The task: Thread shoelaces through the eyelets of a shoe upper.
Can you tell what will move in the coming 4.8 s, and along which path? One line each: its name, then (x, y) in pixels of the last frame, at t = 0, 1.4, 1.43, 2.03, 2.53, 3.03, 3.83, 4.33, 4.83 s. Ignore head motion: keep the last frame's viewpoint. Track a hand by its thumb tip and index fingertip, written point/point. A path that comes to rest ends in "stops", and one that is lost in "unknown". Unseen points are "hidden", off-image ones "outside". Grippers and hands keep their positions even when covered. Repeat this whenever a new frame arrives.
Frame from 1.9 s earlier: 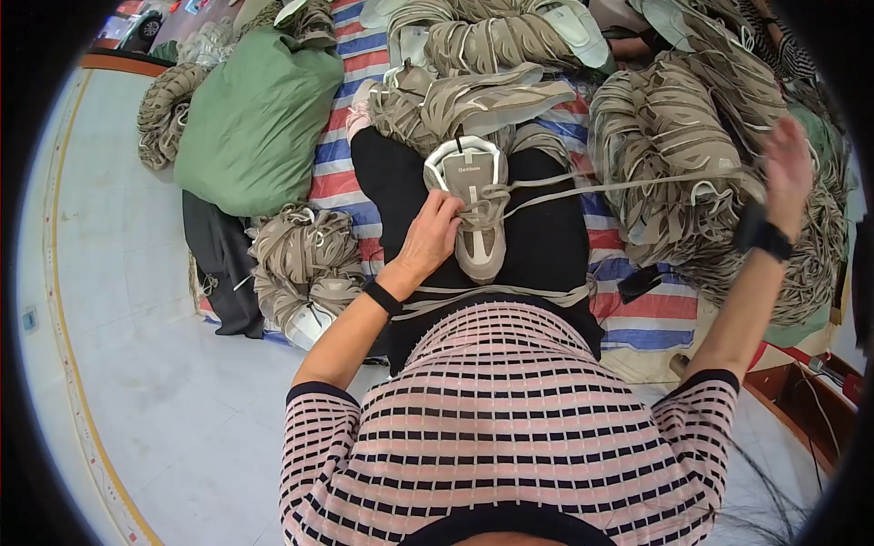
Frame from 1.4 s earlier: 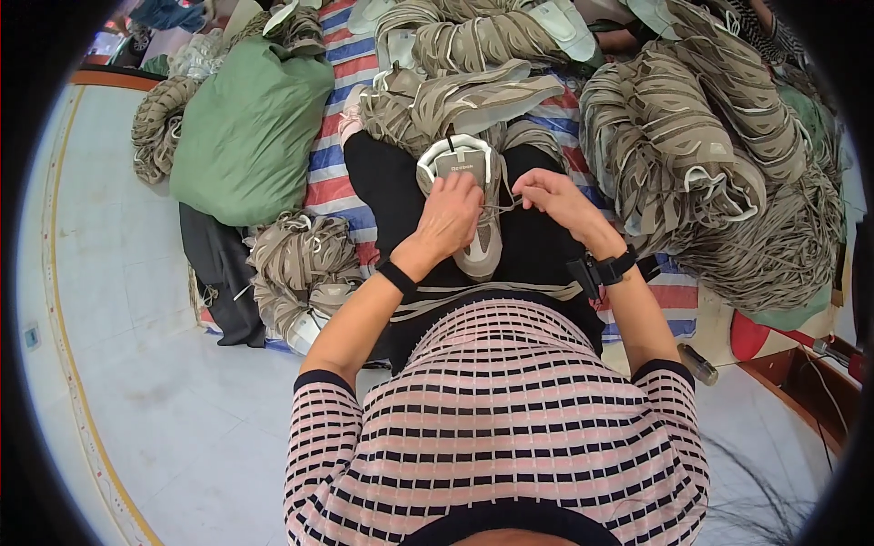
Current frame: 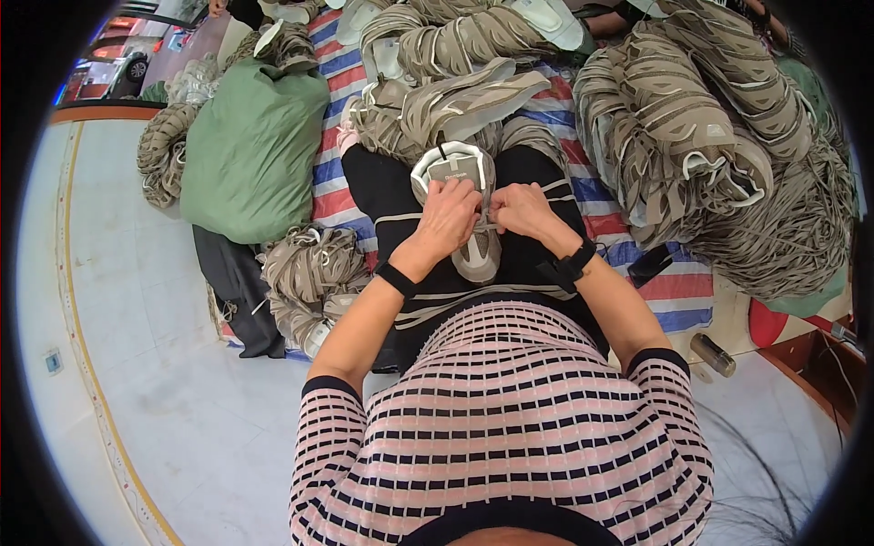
taupe shoe upper with white collar: (467, 212) (460, 213) (462, 211) (459, 214) (468, 211) (469, 212) (466, 210) (464, 207) (433, 222)
flat taupe shoelace: (482, 222) (458, 218) (460, 216) (450, 222) (464, 217) (475, 219) (466, 218) (427, 215) (435, 225)
left hand: (473, 216)/(477, 206) (109, 251)/(112, 255) (115, 245)/(119, 248) (241, 179)/(248, 187) (401, 193)/(400, 180) (464, 215)/(458, 198) (427, 177)/(424, 176) (356, 182)/(360, 217) (171, 286)/(171, 269)
right hand: (498, 217)/(497, 219) (488, 200)/(486, 192) (489, 207)/(485, 200) (492, 228)/(492, 225) (502, 206)/(495, 199) (508, 221)/(499, 205) (501, 223)/(505, 221) (449, 226)/(441, 214) (598, 139)/(585, 143)

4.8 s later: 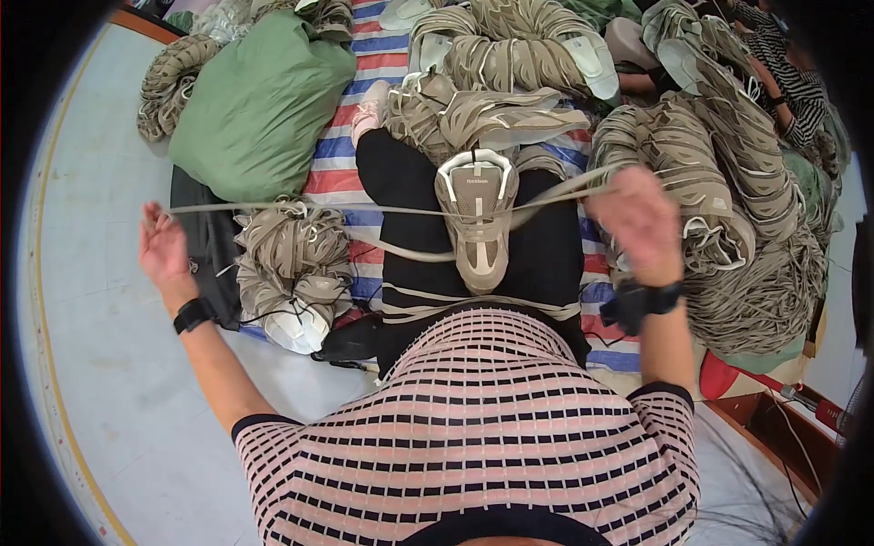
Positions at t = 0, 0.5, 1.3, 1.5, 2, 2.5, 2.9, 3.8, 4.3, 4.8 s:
flat taupe shoelace: (479, 222) (476, 222) (456, 221) (469, 218) (454, 243) (481, 220) (476, 224) stops
left hand: (145, 218)/(151, 199) (209, 252)/(215, 246) (438, 220)/(436, 219) (444, 206)/(445, 220) (438, 231)/(434, 235) (433, 217)/(432, 212) (438, 200)/(442, 203) (467, 215)/(472, 200) (323, 179)/(338, 181) (444, 212)/(442, 208)
right hand: (641, 187)/(629, 187) (800, 285)/(799, 273) (460, 206)/(452, 204) (458, 204)/(455, 205) (448, 233)/(445, 228) (599, 117)/(591, 120) (738, 112)/(721, 94) (788, 131)/(775, 123) (514, 203)/(507, 204) (496, 217)/(496, 217)

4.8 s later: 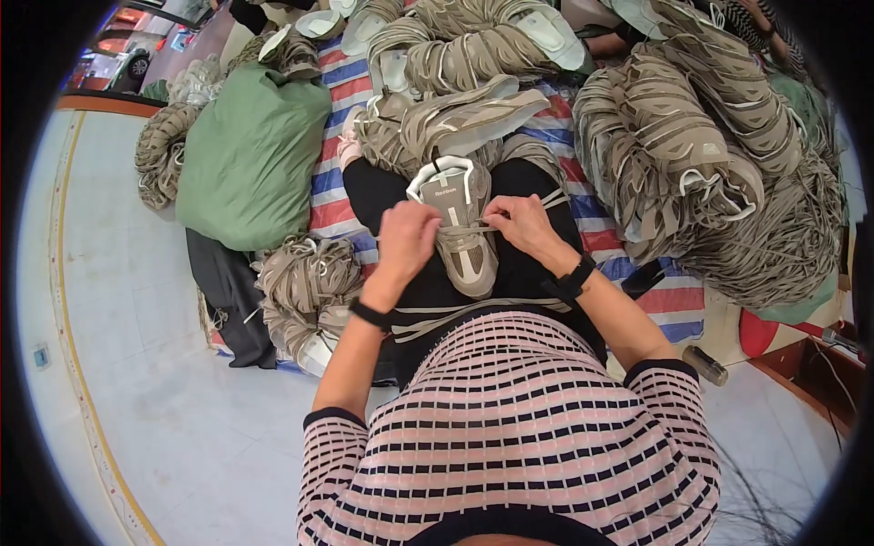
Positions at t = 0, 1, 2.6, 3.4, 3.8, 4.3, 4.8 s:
flat taupe shoelace: (463, 231) (466, 243) (446, 223) (460, 225) (468, 225) (461, 226) (459, 227)
left hand: (433, 224)/(430, 221) (463, 232)/(462, 224) (218, 200)/(228, 198) (397, 207)/(396, 191) (450, 220)/(449, 206) (393, 207)/(382, 214) (440, 214)/(439, 226)
right hand: (486, 217)/(488, 217) (477, 222)/(468, 179) (479, 260)/(480, 255) (491, 201)/(491, 196) (498, 200)/(504, 199) (495, 217)/(491, 211) (483, 243)/(483, 238)

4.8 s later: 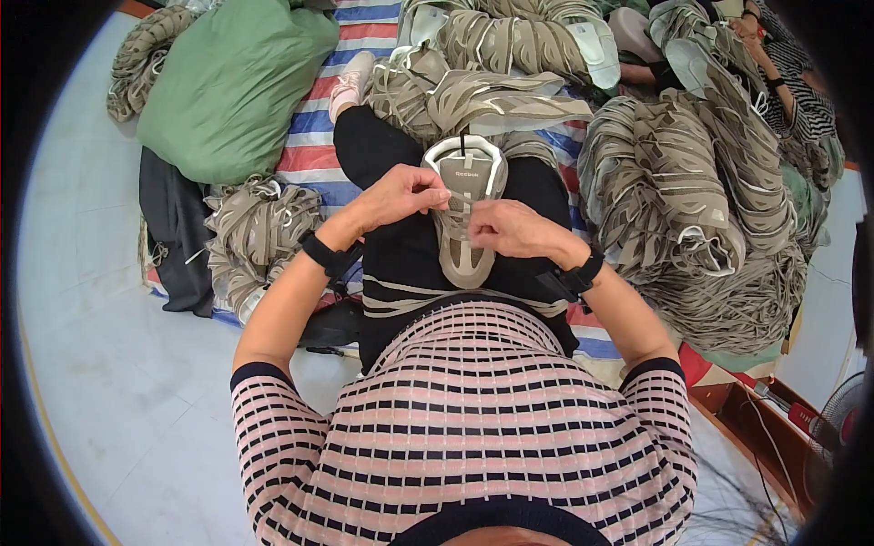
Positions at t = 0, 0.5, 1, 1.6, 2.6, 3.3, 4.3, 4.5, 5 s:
flat taupe shoelace: (462, 212) (466, 211) (466, 211) (479, 216) (471, 217) (471, 215) (456, 209) (440, 200) (469, 216)
left hand: (449, 194)/(441, 206) (448, 183)/(428, 188) (397, 147)/(385, 144) (469, 236)/(469, 228) (452, 211)/(454, 202) (460, 193)/(467, 180) (408, 162)/(390, 176) (330, 126)/(337, 151) (140, 263)/(141, 246)
right hand: (481, 234)/(482, 228) (495, 202)/(507, 203) (504, 216)/(511, 214) (502, 199)/(487, 184) (497, 205)/(505, 203) (500, 213)/(508, 214) (469, 216)/(465, 206) (439, 220)/(441, 211) (749, 190)/(744, 172)

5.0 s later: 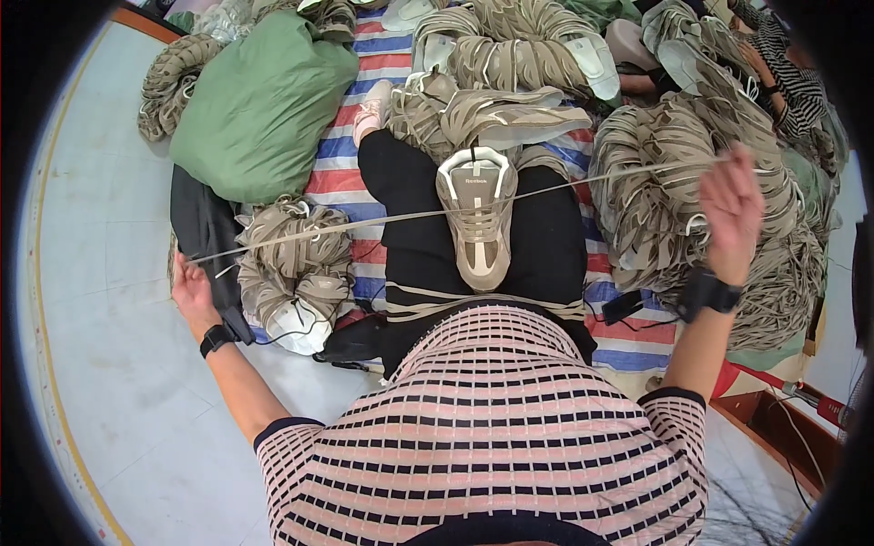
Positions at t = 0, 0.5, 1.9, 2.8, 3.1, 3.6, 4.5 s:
flat taupe shoelace: (478, 213) (487, 222) (480, 223) (483, 217) (484, 219) (473, 218) (482, 231)
left hand: (175, 265)/(177, 250) (322, 211)/(329, 206) (454, 234)/(446, 227) (479, 205)/(481, 193) (441, 159)/(449, 169) (380, 201)/(379, 201) (480, 203)/(479, 197)
right hand: (742, 163)/(733, 146) (771, 287)/(767, 277) (511, 158)/(505, 166) (642, 137)/(633, 141) (516, 199)/(514, 202) (505, 213)/(504, 218) (503, 207)/(504, 184)

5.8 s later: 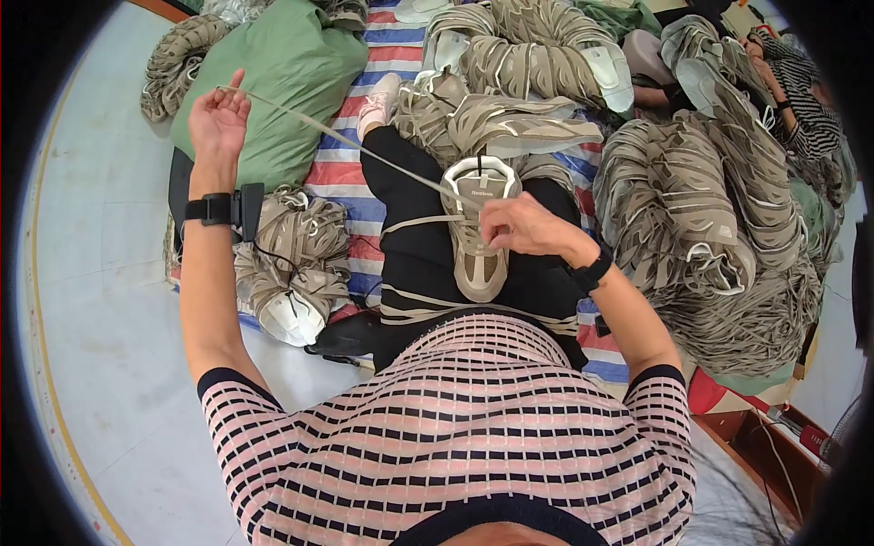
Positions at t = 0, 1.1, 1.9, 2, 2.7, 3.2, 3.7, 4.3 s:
taupe shoe upper with white collar: (479, 228) (504, 248) (491, 237) (494, 237) (481, 225) stops
flat taupe shoelace: (470, 224) (500, 248) (492, 235) (493, 240) (476, 230) stops
left hand: (217, 83)/(224, 87) (427, 124)/(422, 118) (258, 219)/(274, 200) (212, 245)/(219, 225) (361, 198)/(364, 194) (459, 210)/(463, 205) (458, 211)/(463, 209) (461, 217)/(459, 213)
right hand: (499, 245)/(501, 243) (454, 177)/(449, 120) (757, 310)/(752, 299) (734, 271)/(729, 262) (506, 202)/(504, 195) (506, 209)/(506, 201) (501, 201)/(502, 193) (482, 201)/(483, 188)

